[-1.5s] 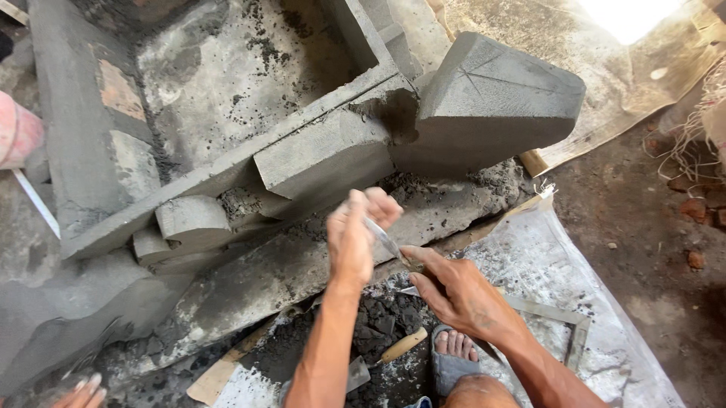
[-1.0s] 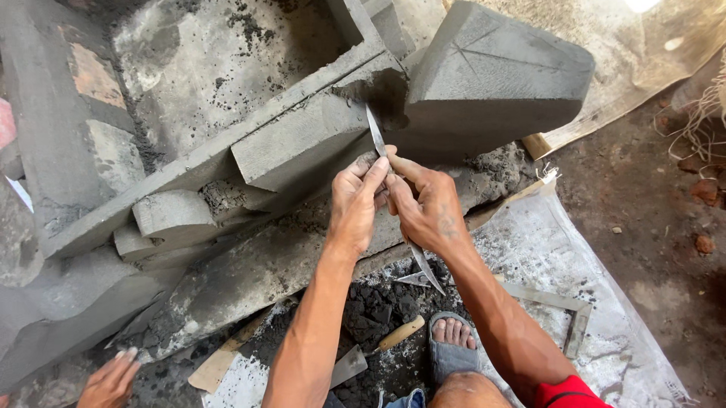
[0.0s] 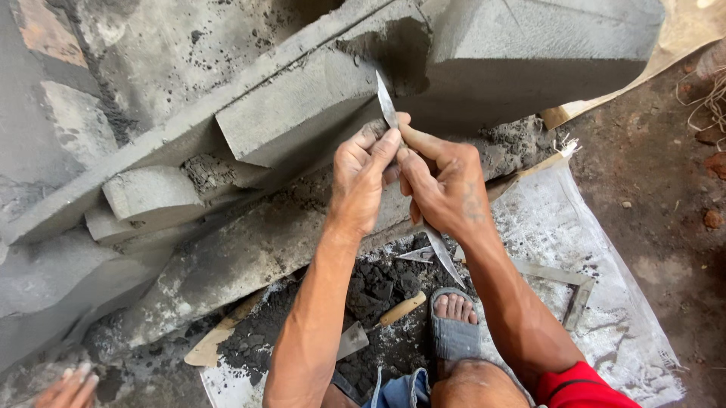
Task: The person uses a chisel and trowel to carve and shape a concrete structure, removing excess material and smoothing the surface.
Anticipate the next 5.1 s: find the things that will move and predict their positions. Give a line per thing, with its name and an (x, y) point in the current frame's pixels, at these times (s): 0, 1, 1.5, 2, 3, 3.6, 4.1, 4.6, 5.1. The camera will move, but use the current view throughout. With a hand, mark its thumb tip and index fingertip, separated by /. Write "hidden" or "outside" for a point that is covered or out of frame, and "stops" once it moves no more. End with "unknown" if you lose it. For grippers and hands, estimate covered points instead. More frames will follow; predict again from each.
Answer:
double-ended metal carving knife: (413, 185) (378, 201) (378, 201) (385, 224) (363, 201) (387, 214) outside outside (599, 236)
chunk of damp cement: (329, 91) (329, 91) (329, 91) (329, 91) (329, 91) (329, 91) (329, 91) (329, 91) (404, 243)
left hand: (397, 135)/(405, 121) (354, 143)/(366, 123) (245, 212)/(254, 194) (279, 260)/(288, 245) (324, 150)/(332, 147) (351, 171)/(357, 179) (345, 155)/(384, 148) (336, 140)/(377, 126) (393, 233)/(397, 219)
right hand: (408, 157)/(394, 125) (365, 162)/(360, 135) (351, 173)/(348, 146) (348, 235)/(326, 190) (341, 172)/(328, 149) (378, 204)/(362, 177) (344, 14)/(356, 19) outside (535, 220)/(558, 219)

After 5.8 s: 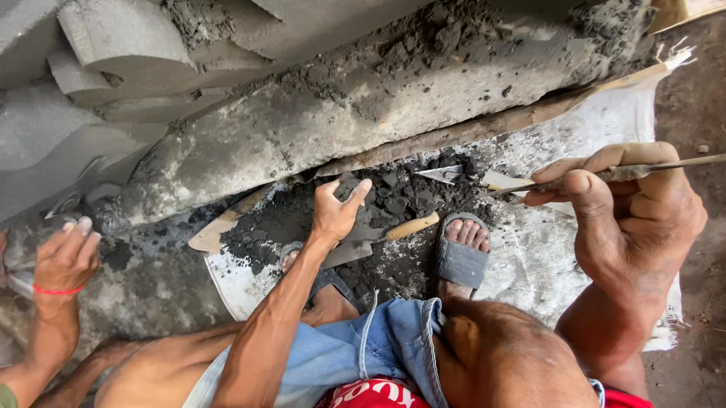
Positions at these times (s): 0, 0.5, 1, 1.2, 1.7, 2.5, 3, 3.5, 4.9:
double-ended metal carving knife: (618, 173) (567, 187) (542, 194) (545, 191) (482, 182) (448, 180) (328, 113) (310, 117) (315, 108)
chunk of damp cement: (347, 187) (356, 197) (359, 200) (379, 181) hidden hidden hidden hidden hidden
left hand: (369, 187)/(361, 193) (387, 223)/(371, 195) (372, 207)/(363, 209) (383, 200)/(367, 217) (398, 217)/(398, 196) (337, 96)/(366, 93) (226, 56)/(225, 4) (254, 65)/(263, 12) (290, 53)/(297, 33)
right hand: (576, 167)/(590, 177) (513, 185)/(521, 195) (496, 201)/(507, 203) (491, 200)/(502, 199) (451, 198)/(454, 179) (429, 185)/(414, 148) (308, 85)/(296, 30) (307, 112)/(294, 88) (294, 77)/(283, 29)

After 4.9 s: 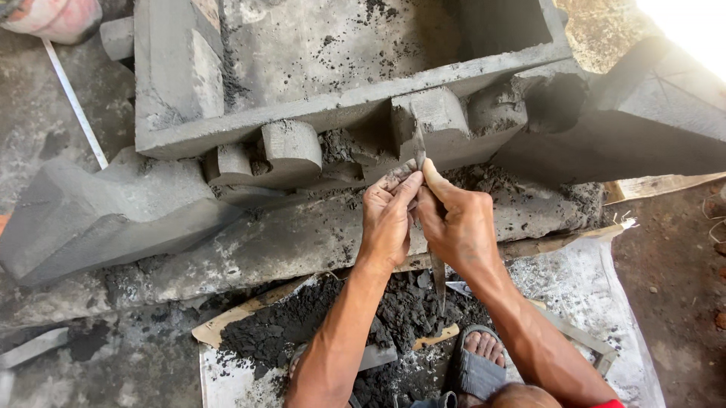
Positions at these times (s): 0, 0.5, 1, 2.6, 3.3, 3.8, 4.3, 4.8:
double-ended metal carving knife: (430, 215) (444, 215) (424, 214) (497, 296) (494, 302) (439, 208) (417, 210) (422, 207)
left hand: (418, 179)/(421, 169) (431, 186)/(433, 179) (408, 186)/(412, 181) (394, 338)/(394, 329) (435, 218)/(451, 227) (432, 180)/(436, 173) (405, 187)/(411, 183) (317, 224)/(317, 224)
right hand: (428, 194)/(425, 166) (440, 205)/(433, 185) (417, 203)/(411, 179) (482, 306)/(480, 311) (488, 294)/(488, 267) (437, 195)/(434, 166) (418, 205)/(414, 183) (419, 196)/(416, 168)

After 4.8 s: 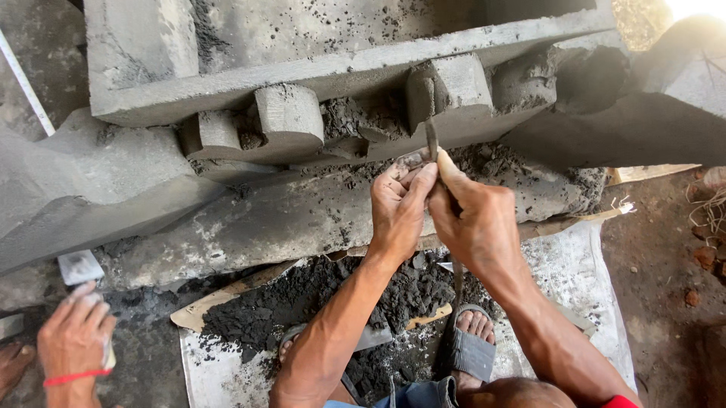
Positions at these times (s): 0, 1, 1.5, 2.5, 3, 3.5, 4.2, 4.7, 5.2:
double-ended metal carving knife: (442, 198) (439, 208) (432, 191) (453, 192) (428, 194) (454, 189) (438, 183) (431, 182) (426, 193)
left hand: (321, 212)/(320, 212) (424, 178)/(425, 175) (424, 158)/(426, 154) (446, 161)/(447, 159) (421, 170)/(427, 170) (450, 154)/(447, 161) (429, 155)/(434, 151) (426, 156)/(432, 155) (420, 167)/(425, 167)
right hand: (442, 187)/(439, 154) (436, 201)/(430, 189) (431, 177)/(428, 152) (449, 180)/(450, 148) (428, 191)/(425, 175) (458, 168)/(454, 133) (438, 179)/(437, 139) (434, 180)/(433, 142) (426, 195)/(421, 188)

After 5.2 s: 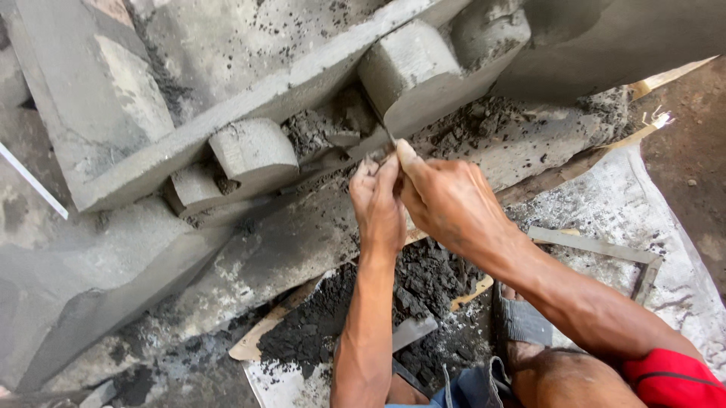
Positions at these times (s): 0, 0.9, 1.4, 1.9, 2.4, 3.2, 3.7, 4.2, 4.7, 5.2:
double-ended metal carving knife: (411, 184) (436, 190) (417, 198) (481, 242) (513, 231) (464, 210) (436, 202) stops
left hand: (394, 160)/(402, 157) (413, 168)/(429, 165) (390, 174)/(395, 182) (397, 193)/(419, 185) (442, 198)/(437, 199) (445, 199)/(445, 183) (418, 176)/(420, 198) (415, 172)/(411, 200) (418, 172)/(412, 205) (413, 173)/(419, 189)
right hand: (410, 186)/(405, 179) (434, 193)/(429, 197) (415, 202)/(413, 209) (465, 247)/(463, 252) (507, 237)/(496, 222) (463, 222)/(453, 189) (436, 202)/(420, 168) (431, 199)/(419, 167) stops

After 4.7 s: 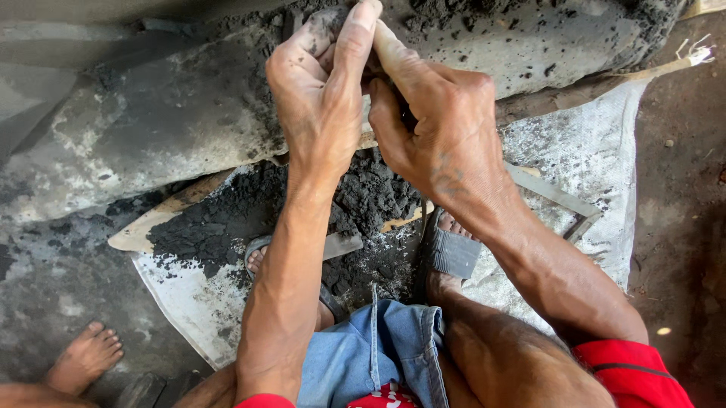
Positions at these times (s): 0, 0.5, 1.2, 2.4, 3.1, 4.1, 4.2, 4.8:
double-ended metal carving knife: (391, 85) (394, 86) (383, 77) (386, 68) (388, 70) (402, 74) (397, 65) (400, 110)
left hand: (374, 8)/(352, 79) (364, 10)/(370, 53) (360, 6)/(364, 56) (365, 7)/(386, 0) (364, 3)/outside (382, 17)/(402, 9) (384, 24)/(400, 15) (384, 34)/(400, 33)
right hand: (381, 83)/(371, 10) (380, 75)/(371, 7) (376, 63)/(366, 1) (380, 65)/outside (382, 59)/outside (394, 62)/outside (400, 70)/(396, 7) (398, 109)/(394, 65)

